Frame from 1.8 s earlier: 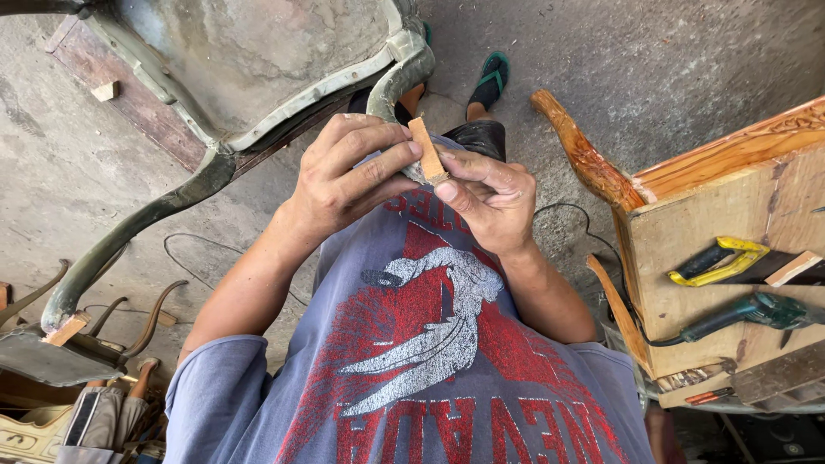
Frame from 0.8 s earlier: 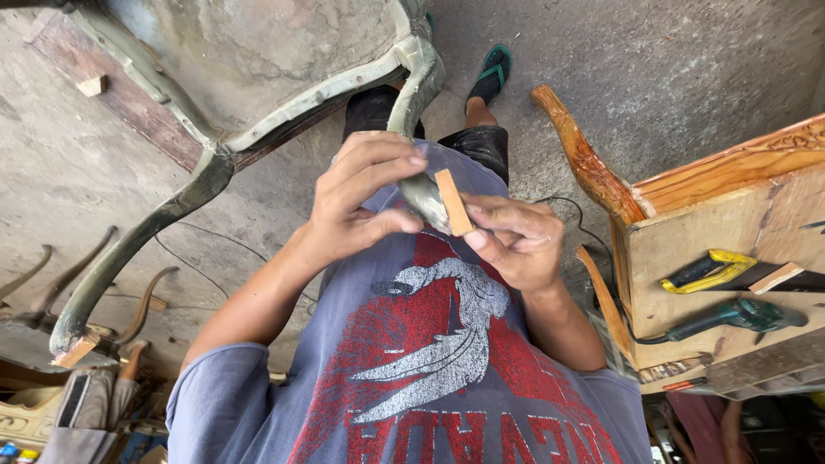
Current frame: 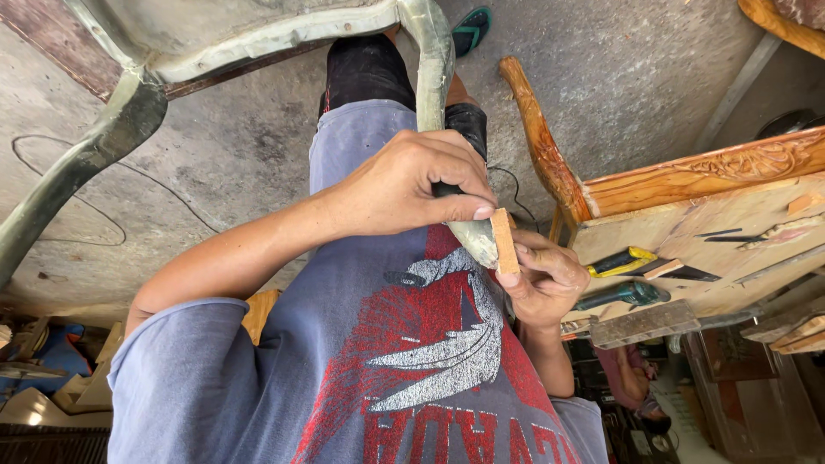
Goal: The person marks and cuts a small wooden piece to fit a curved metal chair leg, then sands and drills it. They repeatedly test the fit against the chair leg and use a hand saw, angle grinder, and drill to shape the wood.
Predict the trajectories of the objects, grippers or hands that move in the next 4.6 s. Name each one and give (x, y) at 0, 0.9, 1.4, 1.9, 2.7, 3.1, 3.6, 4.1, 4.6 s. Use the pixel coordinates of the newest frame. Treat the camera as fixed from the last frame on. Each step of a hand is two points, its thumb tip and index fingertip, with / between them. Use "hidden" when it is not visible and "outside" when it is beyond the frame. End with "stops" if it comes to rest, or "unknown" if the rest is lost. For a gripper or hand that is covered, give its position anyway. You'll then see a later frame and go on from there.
small shaped wooden piece: (504, 241) (497, 233) (611, 348) (652, 337) (660, 328) (616, 286) (591, 274) stops
green electric drill: (628, 295) (628, 295) (628, 295) (628, 295) (628, 295) (628, 295) (633, 301) (637, 368) (612, 408)
left hand: (483, 217)/(491, 203) (501, 271)/(530, 241) (589, 359)/(610, 344) (642, 355)/(637, 341) (662, 341)/(654, 333) (621, 292)/(617, 289) (591, 276)/(605, 274) (583, 285)/(605, 281) (591, 288)/(615, 282)
right hand: (500, 272)/(517, 251) (496, 273)/(522, 259) (590, 374)/(630, 395) (625, 358)/(658, 376) (626, 265)/(635, 280) (614, 297)/(633, 319) (613, 290)/(626, 306) (611, 366)/(619, 359) (583, 427)/(589, 412)

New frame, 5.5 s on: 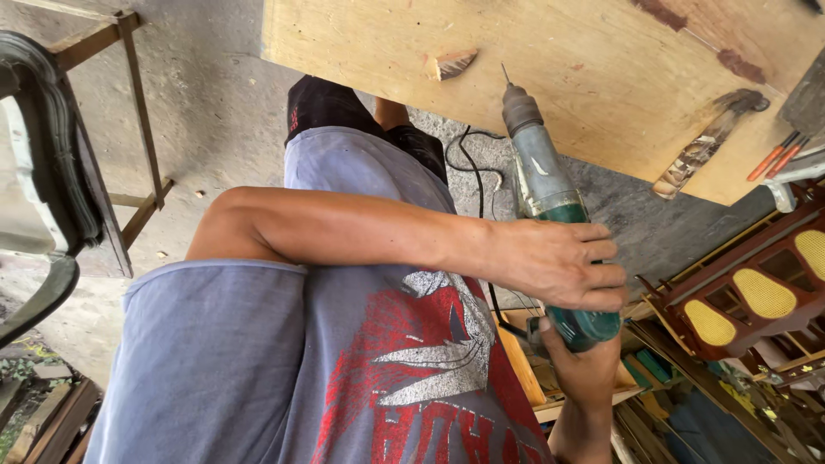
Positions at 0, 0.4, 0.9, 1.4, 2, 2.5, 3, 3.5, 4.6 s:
small shaped wooden piece: (454, 64) (454, 64) (444, 64) (413, 66) (405, 84) outside outside (515, 59) (512, 67)
green electric drill: (557, 213) (565, 211) (588, 226) (602, 204) (604, 207) (626, 254) (640, 304) (685, 260) (610, 230)
rectangular wooden block: hidden hidden hidden outside outside outside outside (524, 55) (530, 54)
left hand: (583, 295)/(609, 292) (588, 300)/(633, 298) (430, 102)/(431, 38) (396, 88)/(394, 67) (404, 115)/(397, 87) outside outside (508, 70)/(519, 48) (498, 76)/(513, 50)
right hand: (542, 323)/(572, 294) (546, 320)/(580, 288) (567, 316)/(608, 273) (589, 308)/(625, 266) (606, 301)/(637, 268) (614, 334)/(645, 309) (633, 373)/(664, 351) (680, 337)/(714, 310) (637, 318)/(690, 265)

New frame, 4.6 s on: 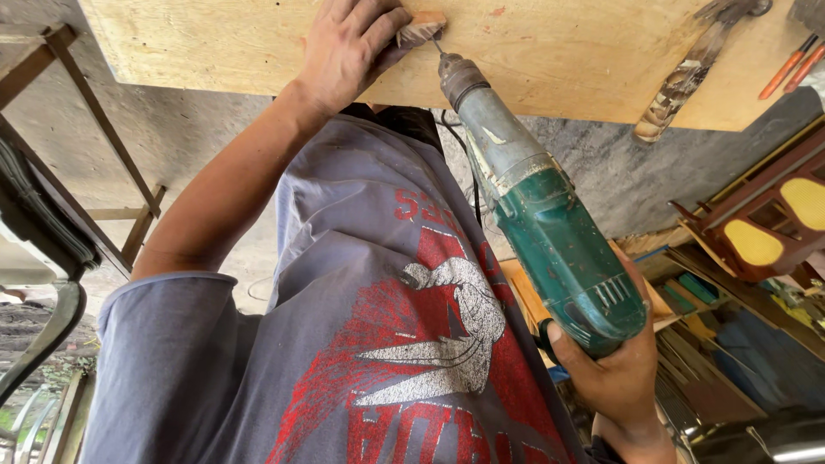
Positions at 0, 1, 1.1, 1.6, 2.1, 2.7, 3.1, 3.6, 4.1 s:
green electric drill: (544, 217) (545, 206) (547, 205) (543, 200) (544, 196) (537, 198) (530, 196) (526, 192) (526, 184)
right hand: (554, 328)/(617, 261) (555, 321)/(620, 250) (555, 318)/(620, 246) (547, 311)/(614, 239) (548, 309)/(611, 234) (543, 313)/(617, 237) (537, 310)/(609, 234) (529, 305)/(599, 232) (531, 298)/(604, 224)

